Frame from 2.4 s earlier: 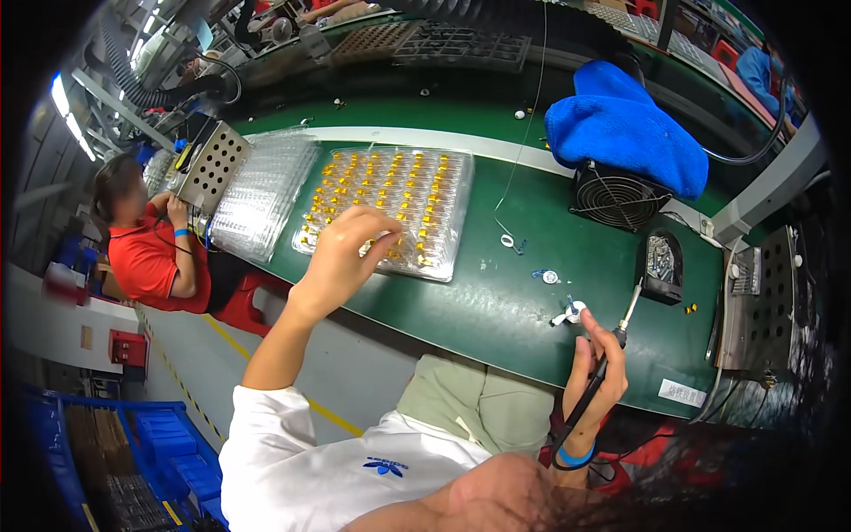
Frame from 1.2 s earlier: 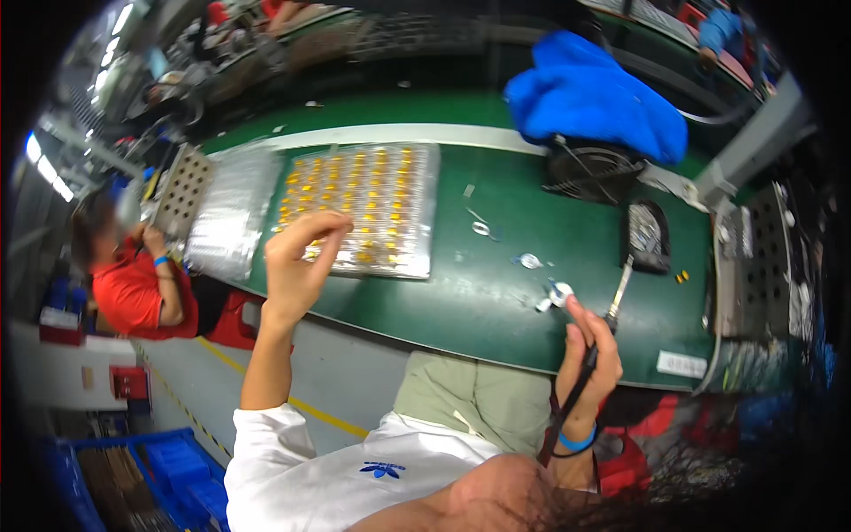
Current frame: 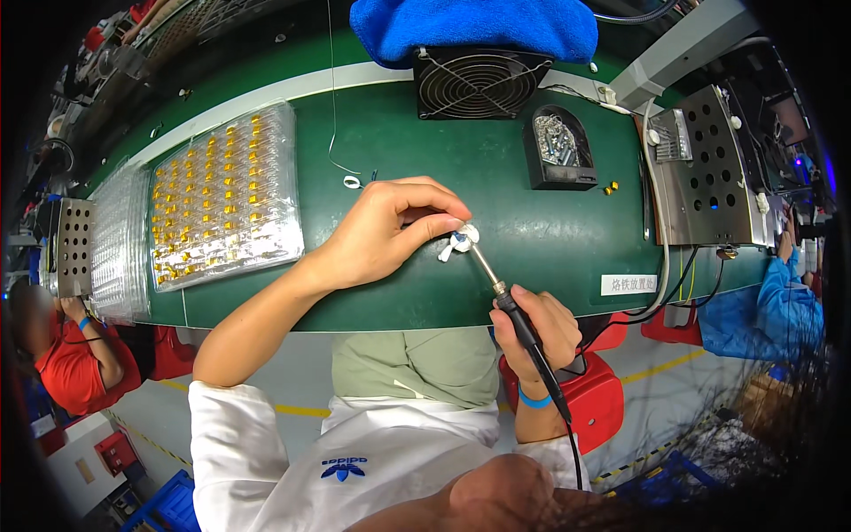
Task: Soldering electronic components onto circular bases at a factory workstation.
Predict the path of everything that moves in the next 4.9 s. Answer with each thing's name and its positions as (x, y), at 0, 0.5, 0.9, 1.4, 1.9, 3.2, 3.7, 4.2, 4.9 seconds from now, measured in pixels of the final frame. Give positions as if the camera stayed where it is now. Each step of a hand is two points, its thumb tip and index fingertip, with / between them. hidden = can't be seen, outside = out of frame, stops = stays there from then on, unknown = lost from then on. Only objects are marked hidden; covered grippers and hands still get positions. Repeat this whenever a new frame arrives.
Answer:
black-handled soldering iron: (516, 317) (520, 318) (527, 319) (520, 318) (522, 318) hidden (520, 316) (566, 249) (527, 263)
white earbud shell with circuit board: (455, 243) (455, 243) (456, 244) (458, 242) (460, 239) (462, 240) (467, 237) (401, 227) (260, 47)
small yellow battery: hidden hidden (459, 224) (455, 226) (458, 228) (458, 227) (460, 222) (380, 211) (304, 50)
left hand: (451, 222)/(462, 216) (451, 222)/(462, 216) (452, 232)/(463, 220) (446, 240)/(460, 210) (448, 240)/(464, 209) (450, 240)/(467, 198) (451, 236)/(468, 196) (388, 207)/(404, 184) (225, 93)/(223, 87)

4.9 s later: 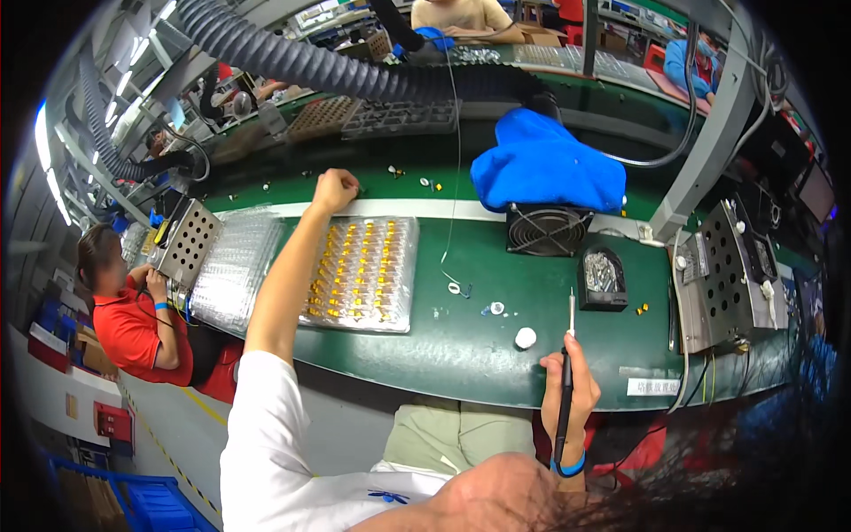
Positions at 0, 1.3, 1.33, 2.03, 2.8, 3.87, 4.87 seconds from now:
black-handled soldering iron: (568, 362) (556, 357) (555, 356) (561, 370) (557, 403) stops
white earbud shell with circuit board: (359, 190) (516, 341) stops
left hand: (355, 189)/(354, 184) (342, 276)/(346, 263) (331, 270)/(335, 257) (334, 252)/(340, 242) (511, 327)/(518, 319) (512, 336)/(519, 329) (510, 340)/(523, 323)
right hand: (548, 361)/(567, 336) (533, 360)/(536, 342) (534, 359)/(536, 341) (543, 358)/(547, 340) (536, 396)/(565, 381) (536, 398)/(564, 385) (535, 399)/(559, 386)

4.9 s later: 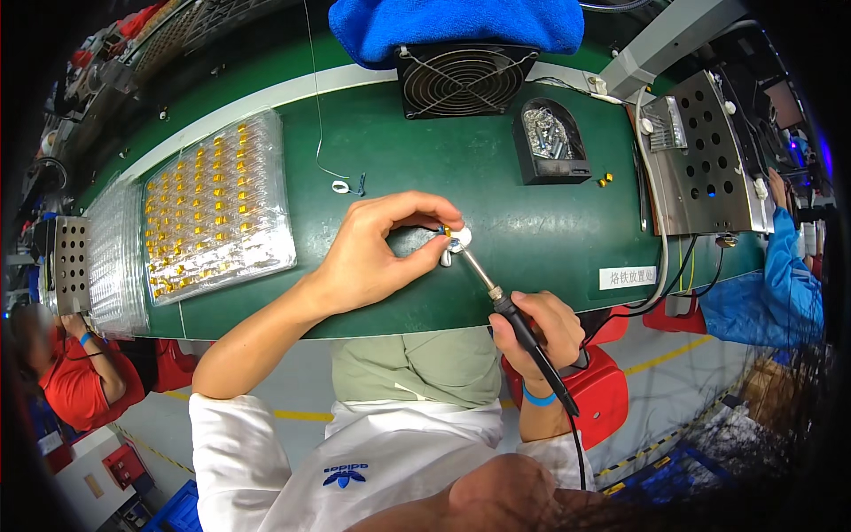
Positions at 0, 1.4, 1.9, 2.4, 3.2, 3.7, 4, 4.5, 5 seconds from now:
black-handled soldering iron: (513, 321) (548, 299) (527, 279) (533, 277) (503, 270) (517, 269) (527, 292) (524, 318) (515, 319)
white earbud shell with circuit board: (452, 247) (460, 243) (231, 76) stops
white earbud shell with circuit board: (344, 188) (344, 188) (344, 188) (415, 218) (448, 247) stops
small yellow battery: (445, 231) hidden (235, 70) (235, 70) hidden hidden hidden hidden hidden
left hand: (439, 243)/(453, 217) (438, 246)/(448, 229) (291, 118)/(300, 94) (401, 225)/(411, 207) (221, 222)/(219, 201) (165, 221)/(163, 208) (290, 199)/(298, 184) (445, 226)/(450, 215) (445, 235)/(453, 225)
right hand: (488, 314)/(518, 295) (518, 303)/(548, 265) (502, 275)/(525, 243) (496, 273)/(515, 237) (482, 260)/(476, 237) (491, 259)/(492, 238) (495, 292)/(517, 250) (502, 306)/(525, 282) (491, 310)/(513, 286)

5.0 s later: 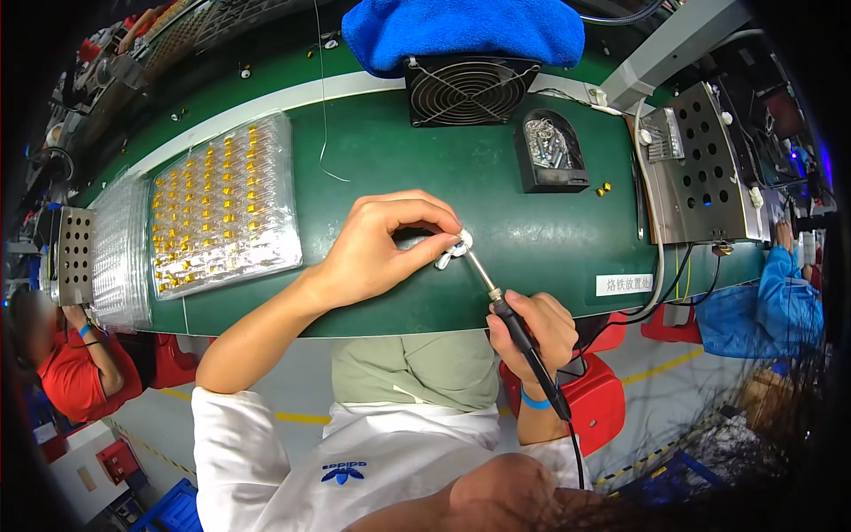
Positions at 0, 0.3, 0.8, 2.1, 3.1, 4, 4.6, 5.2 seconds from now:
black-handled soldering iron: (512, 322) (512, 322) (516, 323) (518, 319) (515, 266) (488, 269) (511, 273) (524, 284)
white earbud shell with circuit board: (451, 253) (451, 253) (453, 250) (459, 243) (258, 62) stops
white earbud shell with circuit board: (411, 204) (411, 204) (411, 204) (411, 204) (411, 204) (442, 245) (450, 250) (449, 251)
small yellow battery: hidden hidden (453, 232) (459, 228) (238, 82) stops
left hand: (446, 239)/(454, 230) (447, 239)/(455, 230) (448, 242)/(460, 224) (451, 240)/(465, 219) (345, 178)/(356, 149) (428, 245)/(434, 235) (173, 234)/(169, 220) (325, 213)/(331, 199)
right hand: (489, 313)/(511, 290) (487, 312)/(508, 293) (491, 314)/(513, 296) (495, 312)/(517, 293) (483, 262)/(500, 224) (468, 268)/(464, 260) (476, 265)/(481, 251) (489, 272)/(497, 258)

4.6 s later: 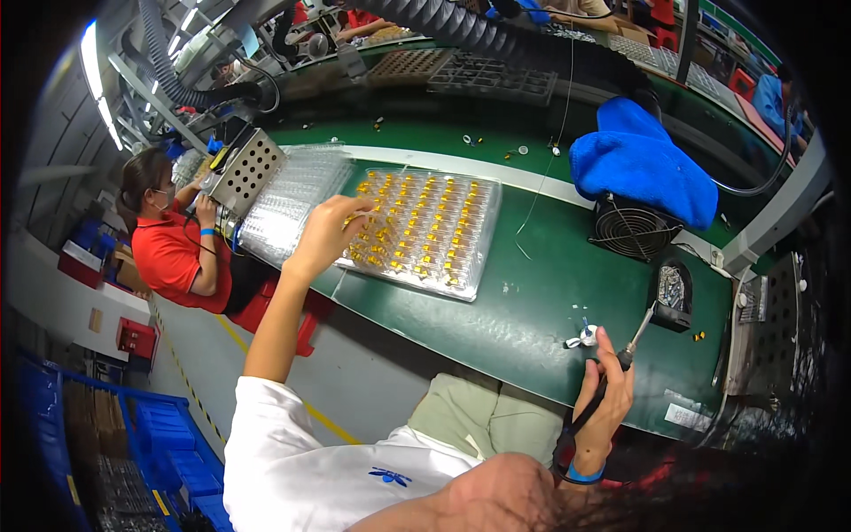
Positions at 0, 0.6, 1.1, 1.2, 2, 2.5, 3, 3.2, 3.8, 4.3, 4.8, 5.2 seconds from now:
black-handled soldering iron: (613, 374) (619, 384) (617, 415) (610, 417) (604, 413) (600, 411) (598, 412) (596, 411) (596, 410) (599, 411) (607, 414) (613, 410)
left hand: (366, 219)/(370, 207) (512, 273)/(522, 265) (578, 319)/(587, 315) (578, 318)/(587, 314) (583, 324)/(591, 320) (582, 326)/(588, 321) (574, 332)/(588, 321) (575, 331)/(587, 321) stops
right hand: (590, 360)/(601, 349) (598, 368)/(610, 357) (596, 416)/(629, 387) (594, 408)/(622, 390) unknown

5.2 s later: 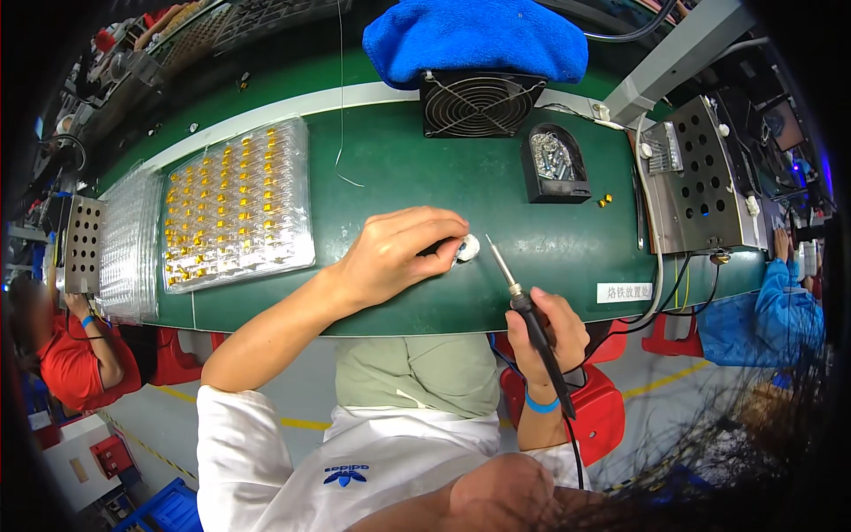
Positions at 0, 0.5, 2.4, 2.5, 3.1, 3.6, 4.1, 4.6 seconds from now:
black-handled soldering iron: (529, 319) (565, 247) (514, 277) (514, 275) (524, 308) (517, 261) (548, 311) (513, 333)
white earbud shell with circuit board: (461, 250) (352, 175) (285, 68) (285, 68) hidden hidden hidden hidden
left hand: (450, 241)/(458, 232) (335, 165)/(336, 151) (197, 251)/(194, 236) (198, 251)/(196, 235) (402, 232)/(410, 218) (446, 271)/(452, 264) (441, 245)/(451, 234) (450, 248)/(461, 236)
right hand: (505, 310)/(532, 286) (545, 243)/(563, 209) (490, 266)/(491, 244) (490, 266)/(491, 244) (499, 296)/(510, 268) (462, 263)/(500, 217) (525, 314)/(543, 271) (489, 324)/(514, 303)

